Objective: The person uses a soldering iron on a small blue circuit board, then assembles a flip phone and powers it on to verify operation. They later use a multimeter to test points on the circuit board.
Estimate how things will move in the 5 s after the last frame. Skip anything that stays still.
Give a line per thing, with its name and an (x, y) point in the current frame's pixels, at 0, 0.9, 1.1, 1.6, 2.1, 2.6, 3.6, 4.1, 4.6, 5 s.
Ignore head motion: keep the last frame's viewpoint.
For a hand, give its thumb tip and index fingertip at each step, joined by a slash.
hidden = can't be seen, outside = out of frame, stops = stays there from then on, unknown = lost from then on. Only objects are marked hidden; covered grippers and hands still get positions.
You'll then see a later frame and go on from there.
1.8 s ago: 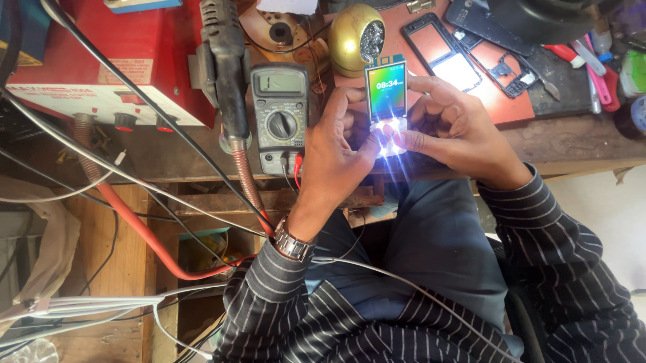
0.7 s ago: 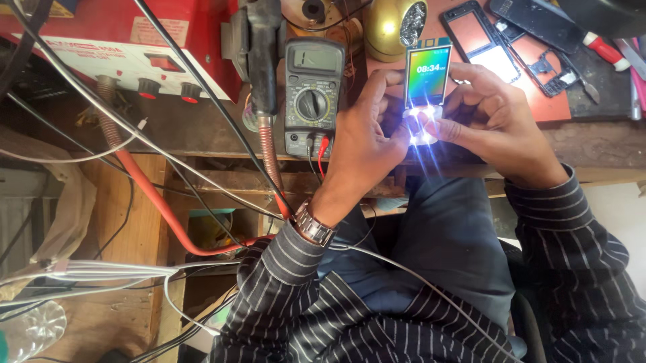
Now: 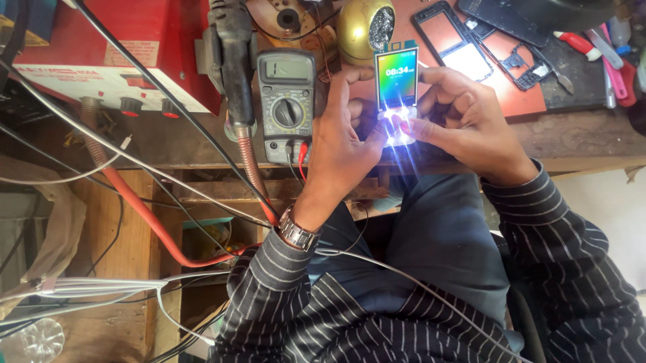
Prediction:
left hand: (394, 117)/(370, 71) (398, 117)/(379, 82) (398, 117)/(379, 82) (394, 117)/(377, 81) (394, 119)/(378, 83) (395, 115)/(379, 79) (394, 118)/(375, 81) (393, 118)/(375, 81) (394, 119)/(377, 84) (394, 118)/(377, 85)
right hand: (410, 125)/(412, 77) (414, 128)/(410, 98) (420, 124)/(413, 96) (421, 123)/(412, 98) (415, 125)/(409, 98) (418, 116)/(412, 96) (412, 123)/(407, 99) (409, 125)/(407, 104) stops

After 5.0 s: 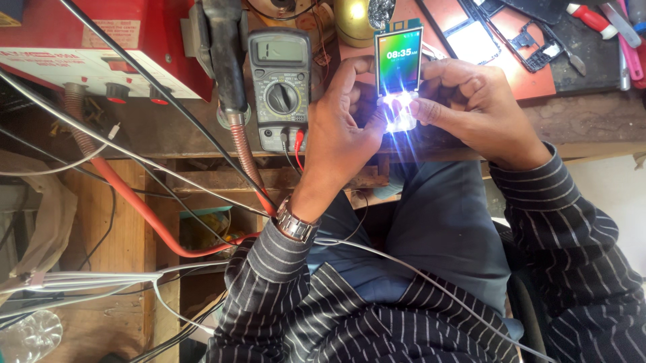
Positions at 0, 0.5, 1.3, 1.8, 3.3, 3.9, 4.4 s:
left hand: (396, 102)/(378, 67) (397, 100)/(379, 65) (398, 103)/(380, 68) (396, 101)/(380, 65) (396, 99)/(381, 64) (397, 99)/(382, 61) (398, 101)/(379, 51)

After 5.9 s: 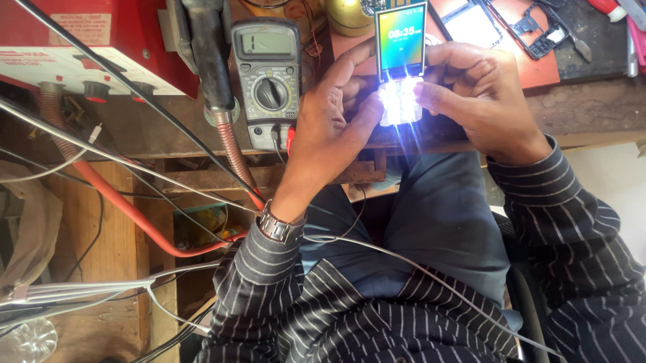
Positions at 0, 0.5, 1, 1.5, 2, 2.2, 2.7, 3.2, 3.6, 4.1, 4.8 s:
left hand: (382, 100)/(374, 39) (380, 100)/(372, 38) (380, 100)/(374, 39) (393, 96)/(377, 44) (392, 94)/(377, 43) (391, 94)/(376, 43) (390, 95)/(374, 42) (390, 96)/(374, 43) (399, 96)/(382, 48) (400, 101)/(389, 53) (400, 100)/(389, 53)
right hand: (416, 91)/(416, 72) (415, 91)/(416, 70) (416, 92)/(415, 69) (415, 96)/(412, 71) (426, 100)/(418, 67) (425, 99)/(417, 65) (425, 97)/(418, 67) (417, 98)/(413, 70) (432, 63)/(426, 35) (437, 42)/(434, 26) (439, 43)/(438, 27)

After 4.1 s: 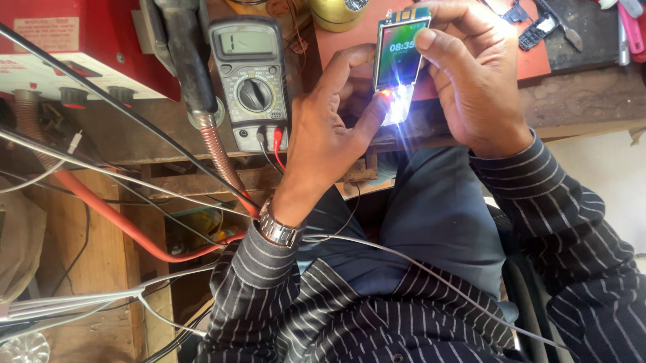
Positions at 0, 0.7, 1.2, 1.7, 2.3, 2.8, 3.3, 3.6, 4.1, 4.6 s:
blue phone circuit board with screen: (399, 68) (398, 68) (398, 68) (387, 65) stops
left hand: (388, 98)/(375, 49) (388, 97)/(375, 49) (388, 97)/(375, 47) (381, 91)/(362, 42) stops
right hand: (423, 36)/(420, 21) (426, 38)/(424, 21) (420, 40)/(419, 24) (422, 36)/(420, 19) (455, 19)/(427, 18) (447, 26)/(425, 24) stops

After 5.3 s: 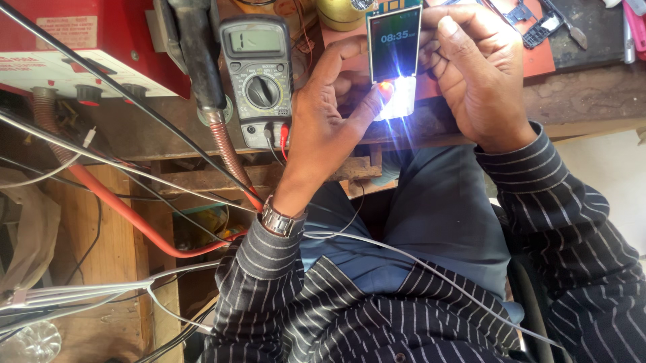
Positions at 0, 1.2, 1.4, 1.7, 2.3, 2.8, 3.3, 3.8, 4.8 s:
blue phone circuit board with screen: (395, 63) (392, 62) (391, 63) (386, 64) (385, 65) (386, 67) (385, 67) (385, 68) (377, 87)
left hand: (389, 89)/(371, 40) (386, 88)/(370, 42) (383, 91)/(369, 43) (380, 94)/(364, 43) (380, 92)/(362, 40) (380, 93)/(363, 42) (378, 93)/(364, 42) (376, 94)/(363, 42) (389, 103)/(398, 79)
right hand: (449, 26)/(428, 27) (441, 34)/(428, 31) (434, 39)/(422, 30) (437, 59)/(429, 43) (408, 110)/(415, 80) (406, 105)/(415, 66) (400, 111)/(407, 77) (400, 112)/(404, 77) (408, 134)/(401, 97)

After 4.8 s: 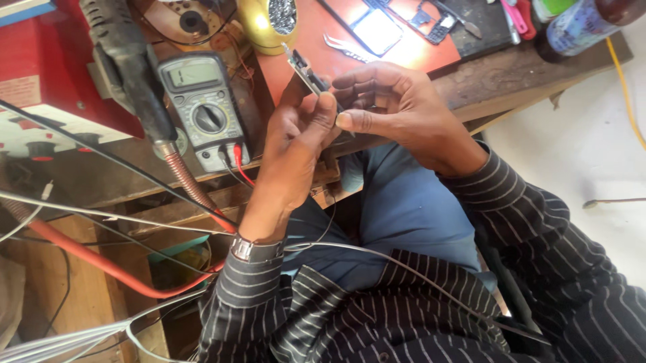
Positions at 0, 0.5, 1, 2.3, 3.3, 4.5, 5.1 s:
blue phone circuit board with screen: (315, 86) (331, 89) (330, 88) (315, 110) (322, 92) (322, 59) (317, 58)
black phone battery: hidden hidden (365, 99) (467, 36) (489, 4) stops
curved metal tweezers: (349, 49) (349, 49) (349, 49) (349, 49) (349, 49) (370, 22) (339, 4)
left hand: (326, 96)/(334, 77) (342, 106)/(334, 66) (332, 107)/(337, 71) (343, 125)/(283, 71) (320, 122)/(310, 58) (330, 82)/(350, 64) (348, 98)/(313, 39)
right hand: (348, 120)/(337, 91) (354, 124)/(344, 81) (360, 117)/(363, 87) (479, 26)/(475, 20) (381, 56)/(382, 44) (392, 37)/(390, 23) (317, 17)/outside

